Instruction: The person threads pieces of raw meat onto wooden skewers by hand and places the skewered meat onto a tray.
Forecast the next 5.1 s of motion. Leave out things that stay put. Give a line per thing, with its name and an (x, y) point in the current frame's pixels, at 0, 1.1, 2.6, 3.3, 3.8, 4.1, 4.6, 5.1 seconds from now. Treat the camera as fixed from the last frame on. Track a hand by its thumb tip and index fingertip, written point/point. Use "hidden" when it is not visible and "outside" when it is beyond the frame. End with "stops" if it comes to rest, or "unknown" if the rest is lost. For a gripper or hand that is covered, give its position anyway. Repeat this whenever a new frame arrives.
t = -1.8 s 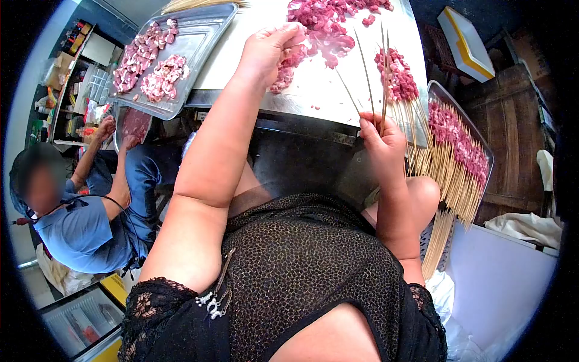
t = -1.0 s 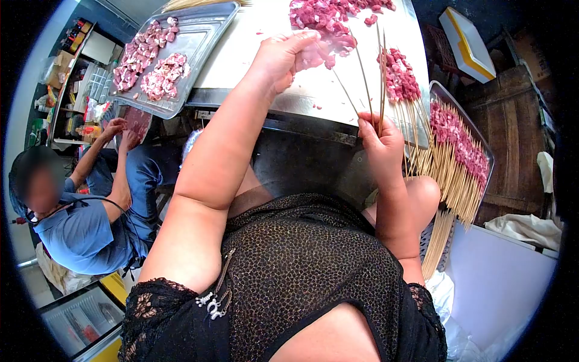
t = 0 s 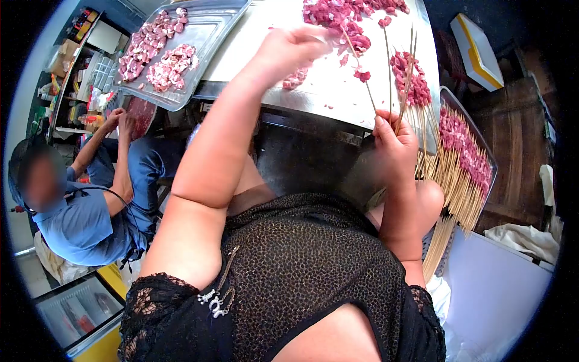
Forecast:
bunch of wooden skewers: (405, 89) (393, 92) (391, 93) (389, 91) (387, 91) (391, 91) (392, 94) (397, 81)
wooden skewer: (363, 76) (351, 83) (349, 84) (350, 79) (348, 82) (350, 81) (352, 80) (357, 65)
small piece of raw meat: (363, 76) (350, 83) (348, 83) (350, 79) (347, 82) (349, 81) (351, 80) hidden
pale piece of raw meat: hidden (297, 22) (308, 27) (325, 33) (324, 34) (327, 38) (339, 41) (349, 47)
left hand: (323, 48)/(327, 40) (301, 21)/(301, 22) (311, 22)/(315, 21) (338, 38)/(340, 35) (324, 31)/(331, 31) (321, 29)/(334, 32) (336, 37)/(346, 36) (343, 38)/(353, 41)
right hand: (379, 119)/(377, 113) (370, 124)/(368, 117) (369, 124)/(367, 119) (367, 122)/(365, 117) (367, 123)/(365, 118) (369, 123)/(366, 118) (369, 121)/(366, 116) (369, 106)/(368, 99)

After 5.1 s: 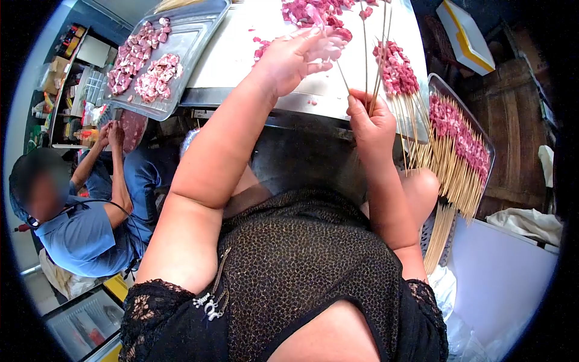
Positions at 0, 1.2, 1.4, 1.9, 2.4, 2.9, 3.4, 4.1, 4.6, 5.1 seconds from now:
bunch of wooden skewers: (379, 71) (383, 98) (385, 103) (405, 105) (390, 105) (385, 105) (372, 101) (384, 97) (387, 99) (407, 101)
wooden skewer: (336, 59) (346, 74) (351, 77) (374, 70) (353, 78) (350, 80) (331, 83) (344, 76) (347, 74) (376, 67)
small piece of raw meat: hidden hidden hidden (374, 75) (354, 80) (350, 81) (333, 86) (347, 81) (351, 79) (377, 72)
pale piece of raw meat: (326, 41) hidden hidden (373, 59) hidden hidden hidden hidden hidden (375, 55)
long strip of raw meat: hidden hidden hidden hidden (297, 27) (299, 31) (293, 26) (278, 12) (282, 26) (316, 81)
left hand: (318, 33)/(330, 35) (342, 50)/(351, 54) (352, 51)/(363, 56) (344, 40)/(341, 32) (291, 17)/(306, 27) (301, 30)/(303, 23) (285, 17)/(301, 24) (287, 21)/(288, 20) (287, 18)/(292, 21) (326, 42)/(317, 39)
right hand: (352, 99)/(351, 92) (360, 123)/(353, 111) (362, 121)/(355, 110) (379, 124)/(374, 111) (369, 130)/(362, 115) (366, 128)/(359, 114) (356, 131)/(350, 119) (365, 129)/(360, 115) (366, 127)/(361, 113) (380, 121)/(378, 107)

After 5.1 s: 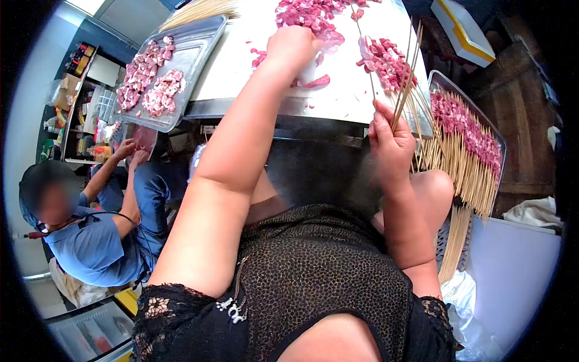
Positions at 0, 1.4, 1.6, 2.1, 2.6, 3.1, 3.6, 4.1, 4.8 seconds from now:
bunch of wooden skewers: (403, 92) (370, 92) stops
wooden skewer: (367, 62) (329, 75) (331, 74) (331, 74) (331, 74) (326, 75) (330, 74) (325, 76) (331, 74)
small piece of raw meat: (368, 66) (334, 80) (336, 80) (336, 81) (337, 80) (331, 81) (334, 80) (330, 82) (335, 80)
pale piece of raw meat: (365, 50) (324, 65) (327, 66) (327, 67) (326, 66) (323, 69) (327, 69) (322, 71) (328, 69)
left hand: (318, 45)/(310, 44) (293, 36)/(299, 30) (301, 35)/(308, 32) (300, 37)/(306, 40) (286, 37)/(298, 42) (285, 27)/(301, 26) (300, 34)/(315, 37) (287, 26)/(296, 24) (299, 30)/(312, 28)
right hand: (378, 116)/(374, 102) (357, 124)/(352, 112) (358, 124)/(353, 112) (358, 124)/(353, 113) (359, 125)/(354, 114) (356, 125)/(351, 114) (359, 122)/(354, 112) stops

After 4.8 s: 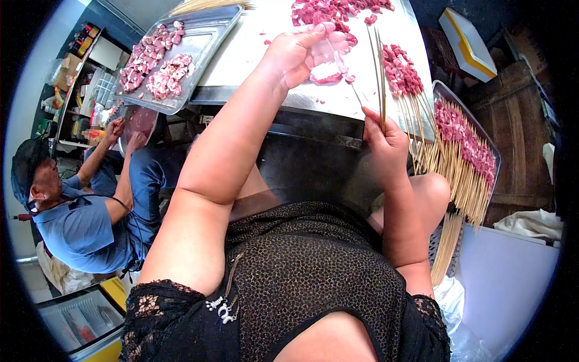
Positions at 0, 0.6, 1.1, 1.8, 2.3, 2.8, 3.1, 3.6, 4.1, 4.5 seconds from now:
bunch of wooden skewers: (381, 91) (378, 90) (384, 86) (347, 85) (396, 96) (400, 93) (396, 93) (378, 95) (373, 93) (373, 92)
wooden skewer: (346, 72) (342, 72) (347, 68) (321, 70) (363, 65) (368, 63) (363, 64) (340, 69) (335, 68) (333, 68)
small piece of raw meat: (349, 78) (345, 78) (348, 74) (357, 70) (363, 67) (369, 66) (364, 68) hidden hidden hidden
pink piece of raw meat: (328, 36) (321, 33) (337, 46) (347, 46) (354, 47) (364, 47) (358, 48) hidden hidden hidden
left hand: (321, 26)/(332, 27) (309, 21)/(321, 20) (331, 33)/(342, 33) (308, 27)/(321, 40) (340, 54)/(334, 52) (322, 44)/(322, 41) (334, 68)/(326, 65) (303, 23)/(312, 19) (297, 18)/(308, 21) (290, 14)/(303, 18)
right hand: (369, 120)/(364, 110) (365, 120)/(362, 108) (366, 118)/(360, 108) (345, 122)/(340, 110) (377, 122)/(373, 109) (381, 121)/(377, 109) (378, 123)/(374, 109) (368, 127)/(364, 114) (365, 126)/(361, 113) (363, 126)/(358, 114)

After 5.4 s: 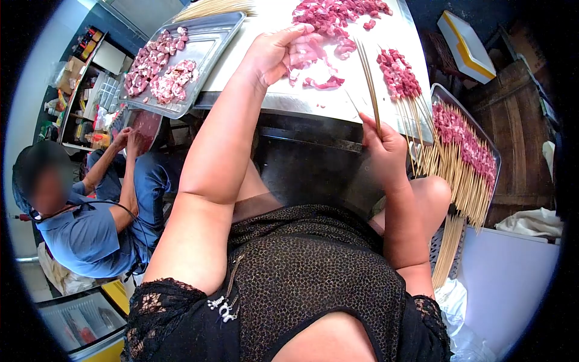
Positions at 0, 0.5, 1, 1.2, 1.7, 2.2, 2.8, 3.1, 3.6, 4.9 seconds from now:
bunch of wooden skewers: (373, 95) (374, 101) (365, 102) (362, 100) (444, 77) (391, 68) (381, 92) (374, 96) stops
wooden skewer: (333, 72) (335, 76) (328, 77) (328, 73) (416, 43) hidden hidden hidden hidden hidden
wooden skewer: hidden hidden hidden hidden hidden hidden (356, 87) (348, 86) (344, 86) (347, 80)
long strip of raw meat: (323, 83) (323, 83) (323, 83) (323, 83) (323, 83) (328, 80) (306, 46) (315, 56) (318, 53) (325, 55)
red piece of raw meat: (306, 43) (321, 44) (320, 41) (322, 37) (404, 13) hidden hidden hidden hidden hidden
left hand: (299, 29)/(313, 32) (317, 34)/(330, 36) (325, 35)/(337, 43) (320, 30)/(338, 39) (318, 38)/(320, 44) (320, 82)/(316, 81) (310, 38)/(315, 44) (310, 35)/(317, 44) (319, 39)/(321, 37) (329, 43)/(331, 41)
right hand: (367, 127)/(363, 115) (360, 126)/(349, 117) (349, 128)/(341, 119) (344, 126)/(337, 115) (426, 113)/(426, 96) (386, 104)/(378, 105) (371, 123)/(366, 117) (368, 127)/(364, 117) (366, 126)/(362, 116) (369, 122)/(365, 111)

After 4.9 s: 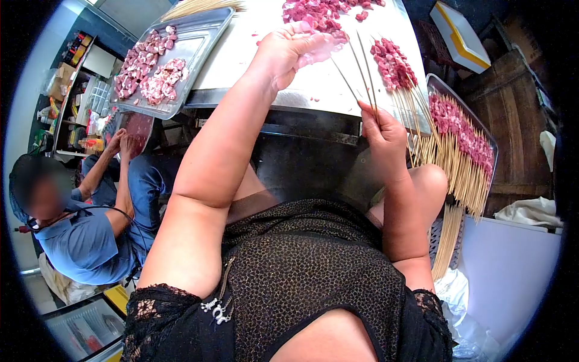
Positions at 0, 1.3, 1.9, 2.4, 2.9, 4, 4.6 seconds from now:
wooden skewer: (341, 72) (338, 72) (337, 70) (340, 70) (345, 72) (350, 74) (330, 82)
long strip of raw meat: (318, 47) (316, 47) (321, 48) (327, 48) (335, 57) (352, 77) (334, 86)
left hand: (322, 34)/(324, 33) (307, 25)/(320, 28) (309, 31)/(323, 31) (321, 31)/(330, 32) (324, 38)/(337, 41) (291, 71)/(284, 71) (291, 33)/(303, 32)
right hand: (365, 115)/(361, 104) (359, 112)/(354, 102) (357, 110)/(352, 101) (360, 113)/(355, 102) (365, 114)/(360, 104) (367, 109)/(358, 104) (353, 117)/(346, 113)

